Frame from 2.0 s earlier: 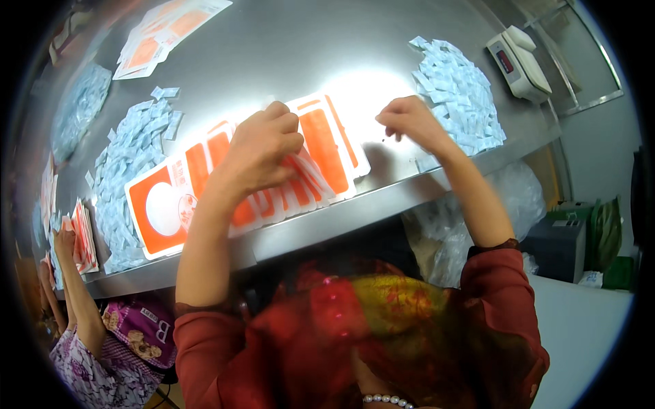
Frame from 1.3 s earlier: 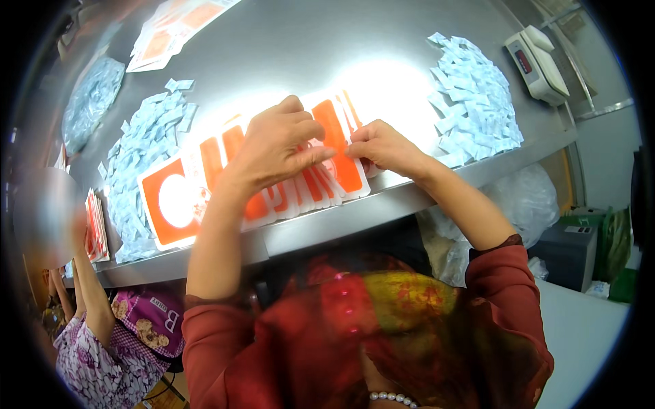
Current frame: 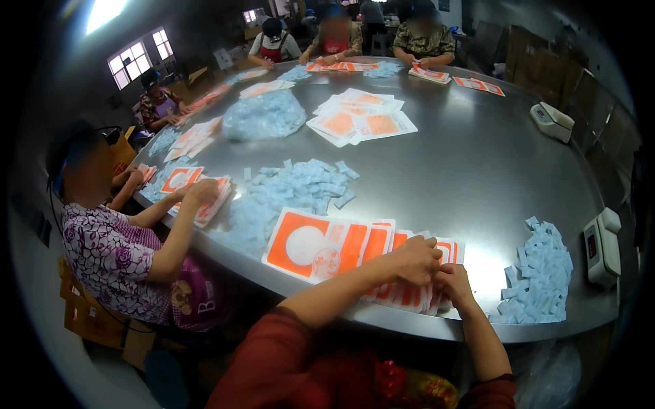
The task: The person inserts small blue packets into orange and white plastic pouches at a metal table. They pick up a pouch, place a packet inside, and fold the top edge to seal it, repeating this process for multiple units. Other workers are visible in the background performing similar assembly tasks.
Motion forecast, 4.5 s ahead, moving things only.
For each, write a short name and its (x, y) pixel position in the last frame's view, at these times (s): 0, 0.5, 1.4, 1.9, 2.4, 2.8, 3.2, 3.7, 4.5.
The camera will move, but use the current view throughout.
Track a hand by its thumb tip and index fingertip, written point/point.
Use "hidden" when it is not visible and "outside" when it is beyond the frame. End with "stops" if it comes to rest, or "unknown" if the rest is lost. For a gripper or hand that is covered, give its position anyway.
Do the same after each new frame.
orange and white pouch: (437, 274) (435, 276) (429, 276) (431, 274) (429, 273) (429, 271) (424, 274) hidden hidden
orange and white pouch: (454, 258) (454, 258) (454, 258) (454, 258) (454, 258) (454, 258) (454, 258) (454, 258) (428, 278)
small blue packet: hidden hidden hidden (517, 258) (451, 259) hidden hidden hidden hidden
left hand: (428, 276)/(428, 271) (432, 276)/(435, 272) (409, 297)/(418, 271) (404, 291)/(416, 270) (404, 291)/(415, 271) (405, 289)/(414, 268) (422, 286)/(442, 258) (414, 295)/(417, 269) (418, 290)/(408, 260)
right hand: (437, 274)/(435, 280) (434, 275)/(431, 280) (442, 267)/(443, 275) (508, 269)/(513, 268) (458, 260)/(454, 251) (445, 269)/(450, 259) (428, 279)/(423, 282) (518, 293)/(515, 286) (436, 280)/(438, 287)

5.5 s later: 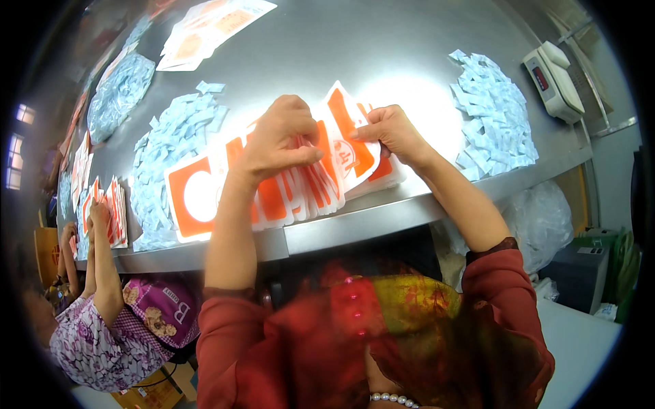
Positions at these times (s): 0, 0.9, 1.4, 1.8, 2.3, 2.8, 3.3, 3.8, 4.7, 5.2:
fanned stack of orange and white pouches: (256, 182) (253, 183) (253, 181) (264, 174) (264, 177) (265, 178) (269, 177) (269, 178) (263, 184) (261, 181)
orange and white pouch: (350, 143) (323, 162) hidden hidden hidden hidden hidden hidden hidden hidden
orange and white pouch: (381, 158) (381, 158) (345, 148) (351, 147) (355, 161) (354, 157) (351, 156) (353, 153) (354, 148) (354, 147)
small blue packet: hidden hidden hidden hidden hidden hidden hidden hidden (478, 119) (367, 131)
left hand: (319, 158)/(304, 144) (306, 153)/(291, 143) (305, 151)/(291, 143) (337, 150)/(340, 132) (339, 149)/(337, 136) (338, 154)/(331, 145) (339, 157)/(327, 150) (335, 163)/(327, 154) (344, 157)/(332, 150) (344, 160)/(330, 152)
right hand: (355, 131)/(360, 138) (325, 163)/(327, 171) (359, 126)/(361, 133) (343, 142)/(368, 142) (336, 143)/(354, 151) (359, 137)/(370, 147) (357, 147)/(369, 150) (373, 136)/(381, 137) (475, 126)/(485, 125) (387, 111)/(394, 108)

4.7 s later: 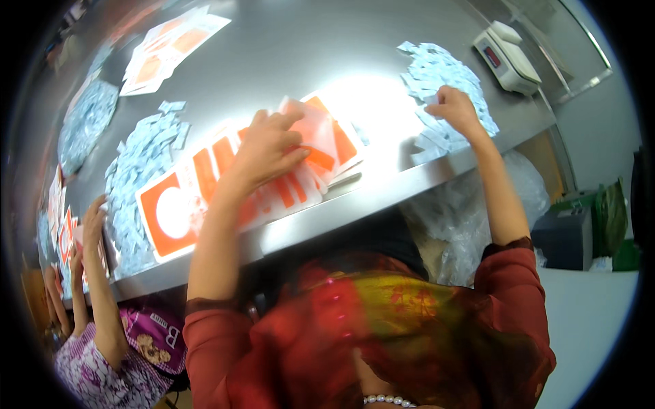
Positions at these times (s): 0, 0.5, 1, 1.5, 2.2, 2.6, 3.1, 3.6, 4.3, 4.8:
orange and white pouch: (312, 143) (313, 143) (313, 145) (314, 146) (305, 159) hidden hidden hidden hidden hidden
orange and white pouch: (338, 135) (338, 135) (338, 135) (338, 135) (338, 135) (338, 135) (338, 135) (317, 137) (307, 142) (319, 147)
small blue packet: (360, 134) (360, 134) (360, 134) (360, 134) (360, 134) (360, 128) hidden hidden (383, 119) (383, 119)
small blue packet: (432, 102) (323, 126) hidden hidden hidden hidden hidden hidden hidden hidden
left hand: (304, 154)/(292, 148) (304, 156)/(291, 151) (306, 157)/(296, 151) (305, 156)/(300, 154) (296, 155)/(305, 119) (309, 167)/(295, 148) (320, 181)/(285, 155) (321, 177)/(288, 152) (313, 149)/(302, 133) (310, 139)/(313, 134)
right hand: (430, 109)/(440, 106) (339, 103)/(347, 101) (328, 135)/(331, 129) (325, 134)/(337, 136) (306, 142)/(305, 155) (359, 134)/(374, 133) (344, 126)/(353, 120) (338, 130)/(339, 135) (312, 134)/(330, 143) (322, 137)/(334, 142)

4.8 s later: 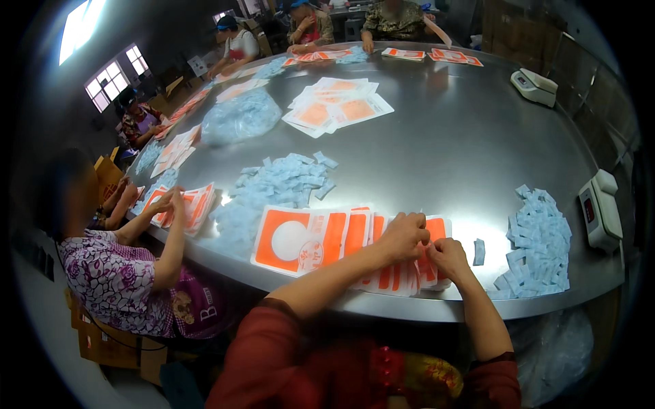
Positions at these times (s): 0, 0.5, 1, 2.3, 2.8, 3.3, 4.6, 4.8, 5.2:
fanned stack of orange and white pouches: (343, 248) (344, 244) (342, 247) (339, 246) (338, 247) (338, 248) (359, 247) (351, 249) (346, 246)
orange and white pouch: (425, 256) (436, 257) (430, 265) (414, 250) (419, 250) (421, 250) (442, 253) (431, 258) hidden
left hand: (420, 246)/(425, 242) (424, 242)/(432, 235) (425, 251)/(426, 246) (431, 255)/(419, 247) (428, 257)/(418, 247) (426, 257)/(415, 247) (422, 258)/(432, 233) (414, 261)/(418, 243) (425, 262)/(420, 250)
right hand: (429, 247)/(436, 256) (430, 236)/(423, 239) (431, 250)/(429, 253) (465, 237)/(485, 233) (473, 243)/(485, 235) (475, 239)/(473, 231) (423, 252)/(425, 257) (444, 251)/(445, 253) (525, 260)/(522, 254)

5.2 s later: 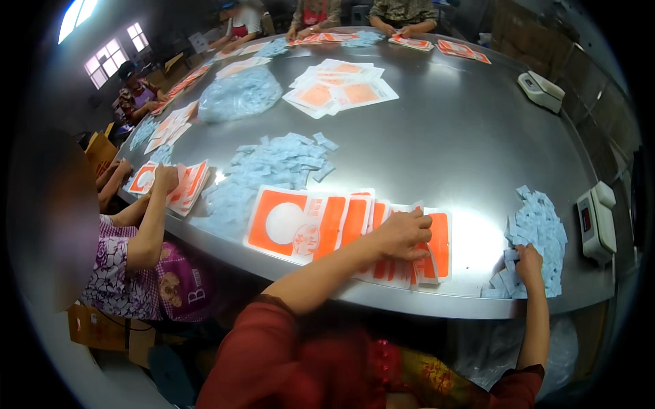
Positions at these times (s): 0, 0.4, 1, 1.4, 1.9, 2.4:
small blue packet: (513, 255) (508, 224) (481, 244) (485, 248) stops
right hand: (521, 259)/(519, 252) (511, 235)/(514, 233) (479, 246)/(475, 233) (450, 408)/(415, 402) outside (445, 247)/(453, 233)

